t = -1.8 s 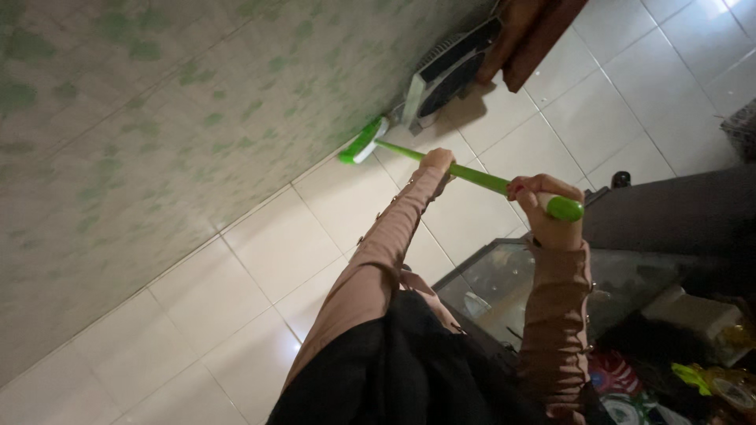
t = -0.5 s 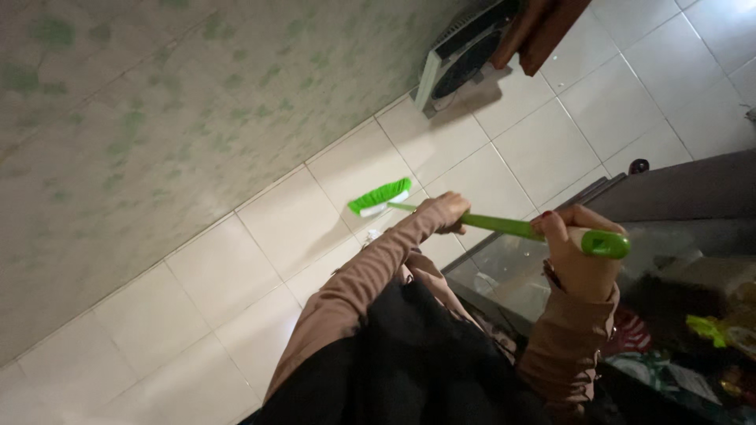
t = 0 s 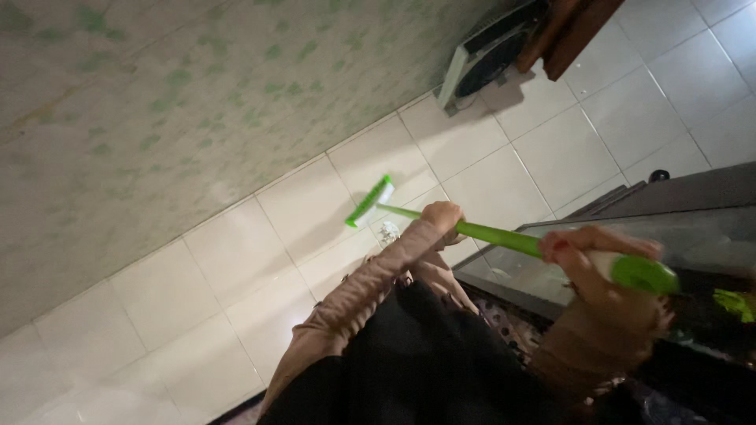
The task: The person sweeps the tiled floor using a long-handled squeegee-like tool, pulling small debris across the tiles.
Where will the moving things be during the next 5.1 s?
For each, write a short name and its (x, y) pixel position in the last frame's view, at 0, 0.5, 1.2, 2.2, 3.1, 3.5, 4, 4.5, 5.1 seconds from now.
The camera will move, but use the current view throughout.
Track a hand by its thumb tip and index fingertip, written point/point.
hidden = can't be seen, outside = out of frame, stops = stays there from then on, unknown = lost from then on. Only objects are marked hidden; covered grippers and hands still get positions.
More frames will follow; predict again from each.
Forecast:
green and white long-handled broom: (468, 229) (372, 266) (401, 252) (474, 208) (315, 300) (314, 303) (420, 245) (457, 232) (312, 312)
left hand: (461, 235)/(452, 238) (372, 262)/(365, 270) (397, 251)/(394, 250) (476, 196)/(474, 198) (316, 292)/(312, 291) (315, 291)/(313, 296) (426, 230)/(423, 230) (460, 218)/(462, 220) (313, 301)/(312, 302)
right hand: (556, 248)/(560, 250) (439, 275)/(431, 272) (453, 249)/(458, 250) (526, 231)/(534, 235) (356, 295)/(360, 295) (350, 305)/(348, 306) (465, 267)/(475, 271) (502, 258)/(506, 260) (355, 311)/(348, 311)

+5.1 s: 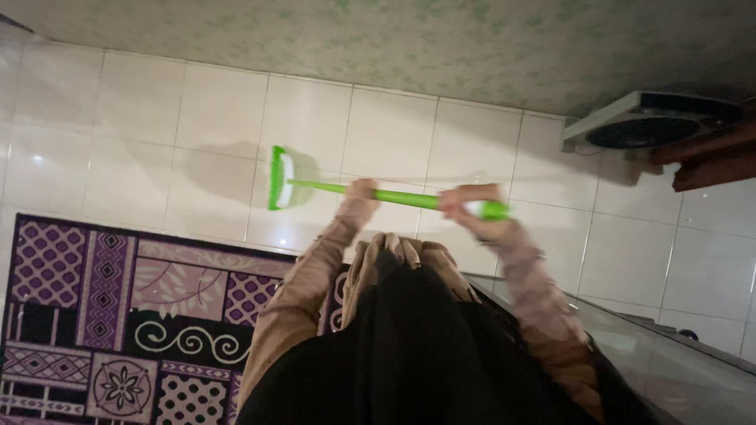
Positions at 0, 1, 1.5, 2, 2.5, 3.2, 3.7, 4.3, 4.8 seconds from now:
green and white long-handled broom: (385, 196) (495, 215) (536, 225) (403, 149) (445, 124) (587, 137) (526, 174) (389, 192) (483, 209)
left hand: (375, 194)/(373, 194) (486, 218)/(488, 218) (525, 223)/(516, 227) (393, 151)/(389, 152) (436, 124)/(434, 124) (579, 154)/(573, 150) (506, 182)/(498, 183) (380, 191)/(377, 194) (467, 213)/(463, 215)
right hand: (450, 213)/(442, 208) (558, 233)/(564, 243) (667, 307)/(637, 289) (455, 171)/(450, 169) (489, 138)/(490, 139) (650, 123)/(653, 128) (670, 237)/(641, 228) (441, 208)/(446, 211) (556, 234)/(553, 227)

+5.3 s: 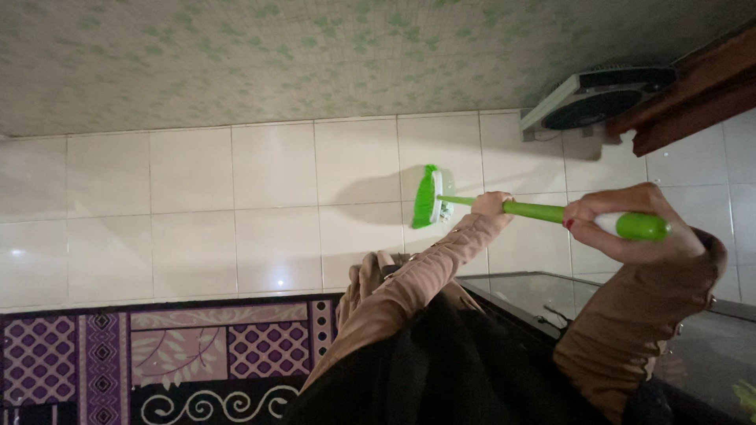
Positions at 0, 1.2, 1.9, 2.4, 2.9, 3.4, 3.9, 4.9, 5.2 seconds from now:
green and white long-handled broom: (517, 208) (324, 247) (470, 222) (490, 239) (376, 221) (399, 217) (508, 211) (433, 215) (347, 219)
crumpled white scrap of debris: (445, 213) (431, 224) (431, 224) (431, 224) (434, 221) (437, 218) (440, 215) (476, 204) (476, 204)
left hand: (514, 207)/(515, 206) (321, 239)/(318, 242) (475, 220)/(472, 218) (483, 239)/(481, 239) (371, 216)/(370, 221) (393, 216)/(390, 222) (505, 209)/(506, 209) (415, 228)/(416, 226) (343, 218)/(339, 222)
right hand: (570, 227)/(584, 233) (362, 265)/(365, 266) (512, 239)/(519, 244) (564, 271)/(563, 262) (428, 232)/(428, 233) (454, 232)/(460, 235) (567, 221)/(575, 230) (553, 233)/(543, 230) (395, 228)/(391, 228)

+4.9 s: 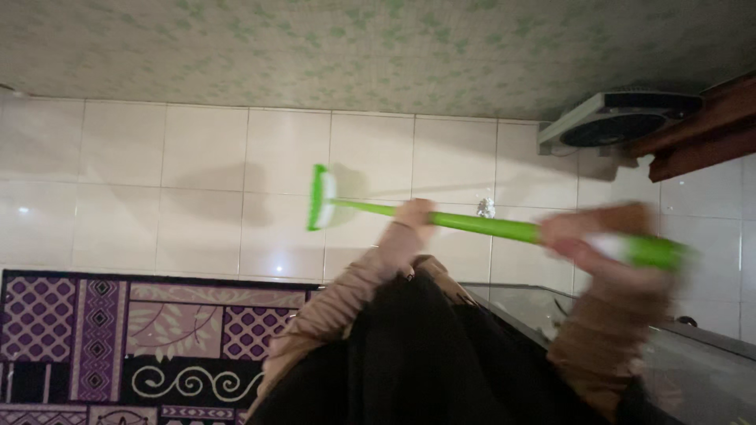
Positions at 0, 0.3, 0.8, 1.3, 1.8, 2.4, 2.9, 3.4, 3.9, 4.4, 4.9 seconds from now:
green and white long-handled broom: (446, 220) (359, 214) (373, 216) (493, 227) (535, 225) (472, 236) (380, 213) (473, 192) (551, 199) (571, 232) (481, 228)
left hand: (426, 231)/(427, 229) (354, 213)/(349, 216) (368, 213)/(364, 217) (488, 225)/(484, 234) (535, 226)/(534, 222) (457, 235)/(453, 237) (376, 210)/(372, 212) (465, 195)/(462, 197) (541, 201)/(533, 207) (566, 238)/(554, 242) (467, 233)/(463, 232)
right hand: (569, 251)/(559, 247) (407, 228)/(404, 229) (415, 234)/(415, 236) (557, 245)/(560, 251) (562, 250)/(567, 255) (609, 278)/(600, 278) (429, 228)/(432, 233) (536, 209)/(537, 212) (614, 221)/(637, 212) (633, 246)/(630, 249) (577, 291)/(569, 294)

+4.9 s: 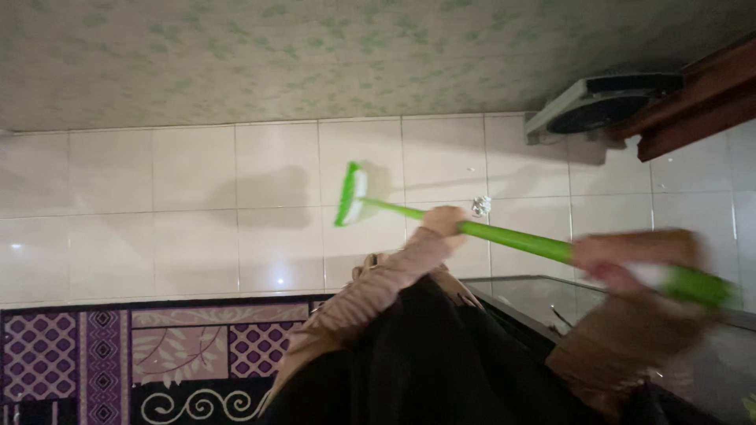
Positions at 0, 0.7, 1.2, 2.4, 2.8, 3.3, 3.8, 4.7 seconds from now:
green and white long-handled broom: (476, 229) (367, 227) (421, 215) (527, 171) (431, 146) (477, 138) (597, 123) (419, 131)
left hand: (463, 234)/(459, 233) (362, 224)/(362, 228) (411, 220)/(412, 217) (506, 186)/(509, 178) (413, 158)/(410, 161) (454, 156)/(451, 156) (565, 150)/(564, 147) (401, 146)/(398, 149)
right hand: (577, 286)/(569, 289) (413, 232)/(419, 238) (479, 221)/(480, 202) (686, 187)/(679, 187) (499, 142)/(498, 146) (554, 127)/(549, 127) (722, 86)/(732, 62) (487, 120)/(489, 121)

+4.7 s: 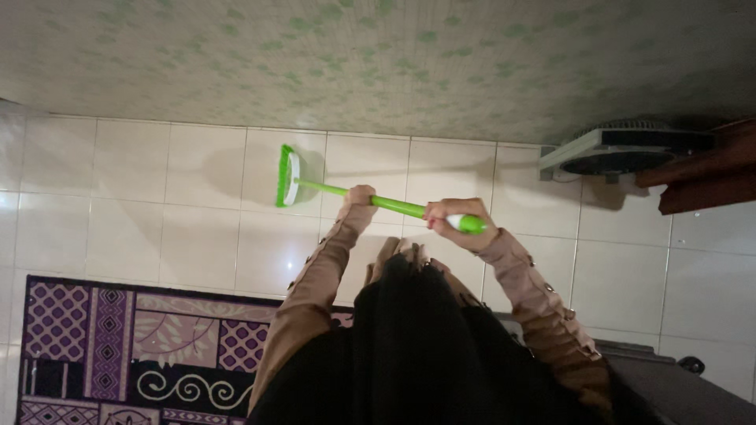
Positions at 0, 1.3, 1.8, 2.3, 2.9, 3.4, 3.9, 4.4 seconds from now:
green and white long-handled broom: (383, 202) (622, 218) (640, 275) (540, 240) (403, 205) (489, 222) (650, 254) (651, 254)
left hand: (377, 200)/(374, 202) (597, 221)/(590, 215) (622, 274)/(602, 269) (521, 239)/(511, 236) (395, 202)/(393, 204) (465, 216)/(462, 219) (609, 247)/(608, 246) (601, 250)/(594, 247)
right hand: (430, 226)/(431, 228) (717, 252)/(715, 257) (731, 314)/(733, 323) (655, 297)/(650, 288) (446, 226)/(448, 231) (560, 250)/(578, 231) outside outside

